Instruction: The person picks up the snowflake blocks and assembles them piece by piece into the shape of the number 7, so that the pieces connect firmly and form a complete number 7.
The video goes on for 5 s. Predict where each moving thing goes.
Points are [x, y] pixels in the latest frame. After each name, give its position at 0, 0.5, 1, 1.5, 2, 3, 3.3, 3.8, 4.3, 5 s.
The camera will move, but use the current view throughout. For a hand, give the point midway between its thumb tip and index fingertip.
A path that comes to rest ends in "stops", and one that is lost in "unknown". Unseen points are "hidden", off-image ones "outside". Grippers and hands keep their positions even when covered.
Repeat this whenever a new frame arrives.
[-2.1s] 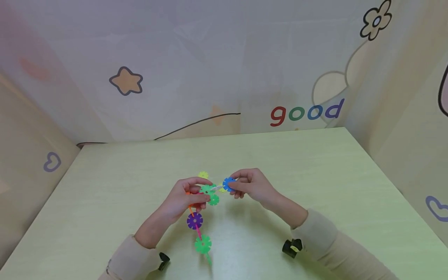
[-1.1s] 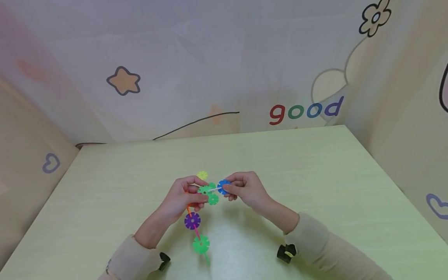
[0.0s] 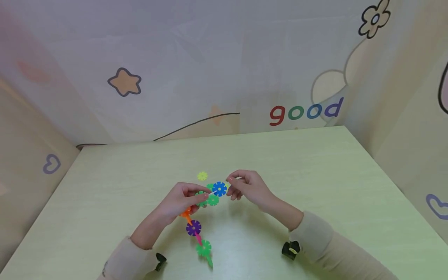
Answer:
right hand: [228, 179] [230, 180] [225, 183] [227, 186] [230, 184] [234, 180] [233, 183] [232, 189] [231, 186] [229, 188]

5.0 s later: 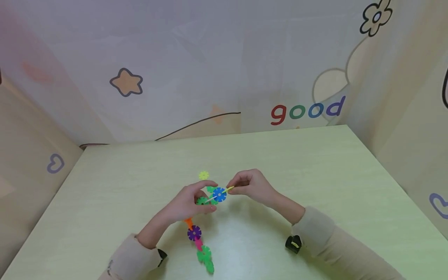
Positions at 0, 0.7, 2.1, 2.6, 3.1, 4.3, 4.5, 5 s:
multicolored snowflake block chain: [195, 233] [187, 238] [184, 235] [186, 235] [187, 236] [191, 235] [191, 235] [185, 233]
blue snowflake block: [219, 194] [200, 192] [193, 190] [195, 189] [197, 191] [200, 192] stops
yellow snowflake block: [228, 189] [207, 185] [198, 182] [199, 182] [202, 184] [207, 185] stops
green snowflake block: [211, 189] [211, 189] [215, 184] [218, 178] [220, 177] [217, 177] [216, 178] [216, 182]
left hand: [221, 194] [209, 190] [201, 187] [203, 187] [206, 189] [209, 193] stops
right hand: [230, 187] [225, 186] [218, 182] [220, 175] [221, 173] [218, 173] [217, 174] [217, 177]

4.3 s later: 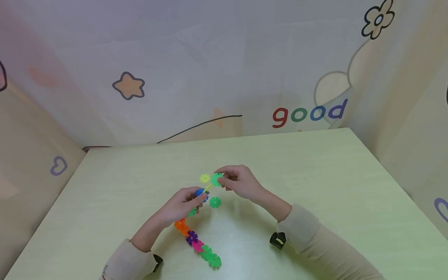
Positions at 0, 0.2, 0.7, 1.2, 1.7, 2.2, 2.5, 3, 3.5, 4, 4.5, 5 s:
multicolored snowflake block chain: [192, 238] [192, 238] [186, 236] [185, 238] [185, 239] [182, 239] [185, 238] [188, 237] [192, 240] [195, 244] [192, 248] [191, 252]
blue snowflake block: [201, 194] [203, 198] [202, 198] [201, 198] [198, 197] [190, 198] [188, 197] [189, 195] [193, 198] [199, 201] [203, 205] [205, 209]
yellow snowflake block: [208, 187] [208, 188] [209, 191] [208, 191] [203, 189] [194, 188] [191, 187] [190, 186] [196, 188] [202, 190] [208, 196] [211, 199]
green snowflake block: [218, 180] [217, 181] [217, 185] [214, 185] [210, 183] [200, 180] [196, 179] [194, 178] [200, 180] [206, 183] [214, 189] [217, 192]
green snowflake block: [216, 202] [216, 202] [216, 202] [216, 202] [216, 202] [216, 202] [216, 202] [215, 202] [219, 199] [226, 191] [229, 180] [227, 183]
left hand: [210, 195] [211, 192] [211, 192] [211, 192] [207, 190] [200, 189] [196, 188] [195, 188] [199, 190] [206, 194] [210, 199] [211, 202]
right hand: [219, 176] [218, 177] [218, 180] [217, 180] [219, 184] [218, 188] [217, 195] [217, 199] [222, 193] [228, 188] [232, 176] [230, 180]

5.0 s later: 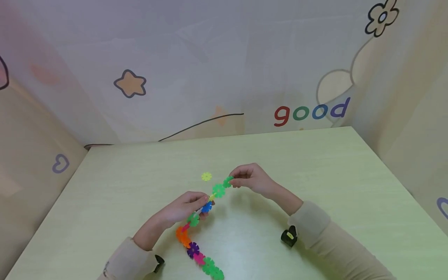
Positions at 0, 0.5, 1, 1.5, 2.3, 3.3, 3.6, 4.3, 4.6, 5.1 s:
multicolored snowflake block chain: [193, 250] [191, 251] [186, 251] [183, 253] [179, 256] [168, 252] [167, 251] [169, 252] stops
blue snowflake block: [206, 207] [204, 207] [206, 209] [206, 210] [199, 211] [181, 208] [181, 207] [184, 208] [185, 208] [187, 209]
yellow snowflake block: [212, 198] [211, 200] [211, 199] [211, 198] [203, 198] [183, 196] [184, 194] [186, 196] [188, 195] [190, 196]
green snowflake block: [218, 191] [218, 193] [219, 195] [219, 194] [212, 193] [190, 188] [190, 188] [193, 189] stops
green snowflake block: [228, 182] [227, 186] [226, 188] [226, 187] [218, 186] [194, 180] [195, 179] [198, 181] [200, 180] [201, 181]
yellow snowflake block: [206, 177] [206, 177] [206, 177] [206, 177] [206, 177] [206, 177] [205, 177] [211, 178] [213, 176] [216, 175]
left hand: [213, 200] [220, 194] [225, 194] [224, 194] [218, 194] [196, 187] [195, 187] [198, 187] [199, 188] [202, 189]
right hand: [231, 178] [230, 182] [230, 184] [230, 185] [225, 180] [209, 171] [210, 175] [216, 175] [218, 174] [221, 172]

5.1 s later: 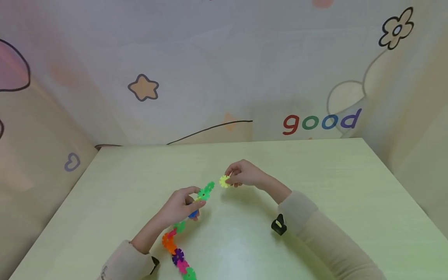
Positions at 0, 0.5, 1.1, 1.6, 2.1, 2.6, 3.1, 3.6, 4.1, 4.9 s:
multicolored snowflake block chain: [178, 256] [180, 256] [182, 257] [184, 257] [184, 257] [186, 256] [193, 250] [200, 241] [198, 224] [209, 196]
blue snowflake block: [194, 214] [197, 214] [199, 215] [200, 214] [199, 213] [200, 213] [205, 207] [215, 199] [226, 192] [246, 200]
yellow snowflake block: [197, 201] [200, 201] [203, 203] [204, 202] [204, 206] [208, 203] [211, 200] [221, 193] [234, 189] [254, 206]
green snowflake block: [204, 194] [207, 196] [209, 197] [211, 197] [212, 201] [214, 200] [218, 194] [228, 187] [242, 186] [261, 210]
green snowflake block: [209, 187] [213, 187] [216, 190] [217, 189] [217, 191] [220, 191] [224, 187] [235, 181] [250, 183] [269, 216]
yellow snowflake block: [225, 181] [226, 180] [225, 181] [224, 181] [225, 183] [228, 185] [232, 180] [243, 176] [259, 181] [278, 221]
left hand: [209, 194] [212, 195] [215, 197] [218, 195] [221, 189] [224, 189] [223, 187] [212, 201] [213, 195] [232, 169]
right hand: [228, 178] [229, 176] [227, 177] [226, 177] [227, 179] [229, 180] [234, 176] [244, 171] [260, 177] [282, 218]

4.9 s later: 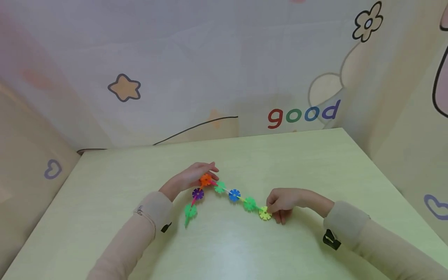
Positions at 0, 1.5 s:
yellow snowflake block: [265, 213] [266, 224]
left hand: [220, 166] [194, 200]
right hand: [270, 210] [250, 204]

